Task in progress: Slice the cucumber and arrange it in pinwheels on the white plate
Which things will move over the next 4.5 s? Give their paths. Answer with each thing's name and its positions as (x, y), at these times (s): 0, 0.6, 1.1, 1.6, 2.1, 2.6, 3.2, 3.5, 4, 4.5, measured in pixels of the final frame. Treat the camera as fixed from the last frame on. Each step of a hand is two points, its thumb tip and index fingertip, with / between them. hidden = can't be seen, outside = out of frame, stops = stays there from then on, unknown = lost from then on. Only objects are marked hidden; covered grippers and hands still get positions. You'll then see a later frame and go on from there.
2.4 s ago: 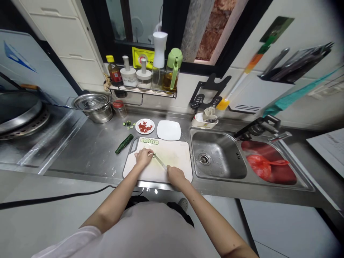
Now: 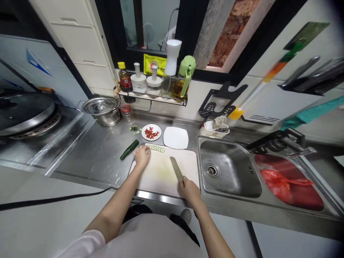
kitchen knife: (177, 172) (177, 171) (177, 172) (168, 175) (167, 174) stops
cucumber slice: (163, 150) (163, 150) (160, 159) (157, 162) stops
left hand: (149, 149)/(149, 149) (162, 150)/(163, 149) (157, 158)/(159, 156) (153, 159)/(155, 158) stops
right hand: (182, 181)/(182, 182) (182, 181)/(181, 182) (182, 181)/(182, 181) (176, 182)/(175, 183) (175, 182)/(174, 182) (175, 184)/(173, 182) (173, 181)/(171, 180) stops

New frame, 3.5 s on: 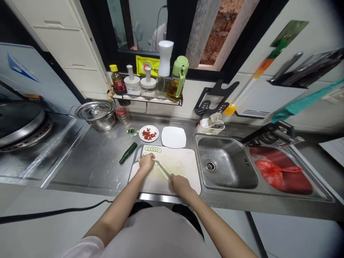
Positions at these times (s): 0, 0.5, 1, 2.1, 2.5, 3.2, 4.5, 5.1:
kitchen knife: (166, 172) (166, 172) (166, 172) (167, 174) (171, 176) (179, 174) stops
cucumber slice: (156, 163) (156, 163) (157, 163) (157, 163) (157, 163) (147, 158) hidden hidden
left hand: (154, 160)/(154, 159) (153, 160)/(154, 159) (153, 160)/(154, 159) (153, 160)/(154, 159) (156, 161)/(156, 160) (144, 158)/(146, 156) (155, 153)/(156, 150) (158, 151)/(158, 149)
right hand: (175, 181)/(172, 179) (175, 181)/(173, 180) (175, 180)/(172, 180) (176, 183)/(174, 182) (179, 183)/(178, 184) (184, 182)/(184, 184) stops

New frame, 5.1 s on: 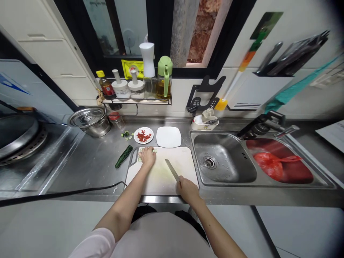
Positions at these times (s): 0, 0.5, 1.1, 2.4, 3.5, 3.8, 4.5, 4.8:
kitchen knife: (174, 171) (173, 172) (172, 172) (166, 174) stops
cucumber slice: (155, 150) (157, 158) (156, 164) stops
left hand: (153, 152)/(154, 149) (154, 157)/(155, 156) (152, 162)/(153, 163) stops
right hand: (180, 182)/(180, 182) (180, 182)/(179, 182) (178, 181)/(180, 182) (176, 181)/(174, 181) (174, 181)/(171, 179) stops

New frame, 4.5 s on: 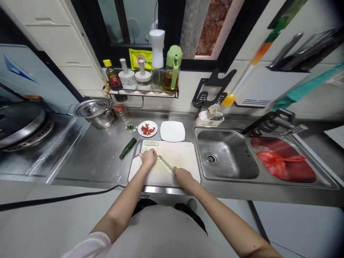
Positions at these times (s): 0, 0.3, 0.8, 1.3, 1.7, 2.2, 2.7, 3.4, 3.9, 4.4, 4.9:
kitchen knife: (168, 166) (168, 166) (170, 169) (170, 168) (181, 165) stops
cucumber slice: (160, 157) (159, 157) (159, 157) (159, 157) (159, 157) (160, 157) (152, 156) (142, 154) hidden hidden hidden
left hand: (156, 154)/(156, 155) (156, 154)/(156, 155) (155, 154)/(156, 155) (155, 154)/(156, 155) (158, 156)/(158, 155) (158, 156)/(159, 156) (149, 157)/(150, 155) (141, 153)/(143, 153) (149, 148)/(150, 146) (155, 144)/(156, 141) (155, 148)/(156, 146)
right hand: (178, 174)/(175, 172) (177, 173)/(174, 172) (181, 178)/(178, 177) (178, 174)/(177, 173) (186, 172)/(186, 170) stops

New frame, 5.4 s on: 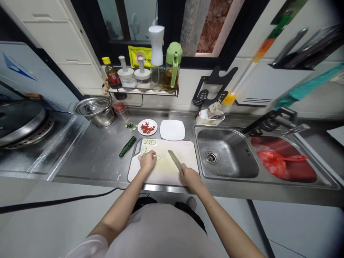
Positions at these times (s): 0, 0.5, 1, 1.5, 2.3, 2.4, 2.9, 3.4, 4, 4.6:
kitchen knife: (177, 163) (169, 167) (168, 167) stops
right hand: (183, 170)/(183, 169) (176, 174)/(175, 174) (176, 175)/(175, 175) (177, 176)/(175, 175) (175, 176)/(172, 173) (175, 175)/(171, 173) (175, 175)/(171, 172) (177, 180)/(174, 176) (175, 175)/(171, 172) (175, 177)/(172, 174)

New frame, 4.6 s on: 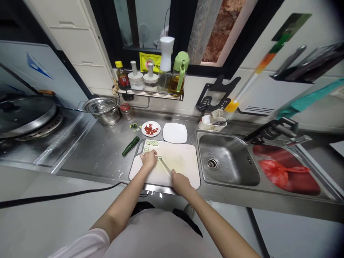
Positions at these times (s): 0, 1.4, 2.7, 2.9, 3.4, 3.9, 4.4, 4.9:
kitchen knife: (167, 167) (181, 160) (181, 160) (181, 160) (180, 159) (179, 160) (169, 167) (167, 167)
cucumber slice: (156, 143) (156, 143) (156, 143) (156, 143) (159, 149) (159, 157) stops
left hand: (156, 156)/(157, 155) (157, 158)/(157, 158) (155, 145)/(155, 141) (156, 144)/(156, 142) (155, 148)/(157, 147) (154, 155)/(157, 153) stops
right hand: (176, 179)/(173, 175) (186, 169)/(186, 168) (185, 169)/(184, 167) (185, 170)/(184, 167) (185, 170)/(184, 168) (186, 170)/(185, 168) (177, 177)/(175, 175) (176, 178)/(174, 176)

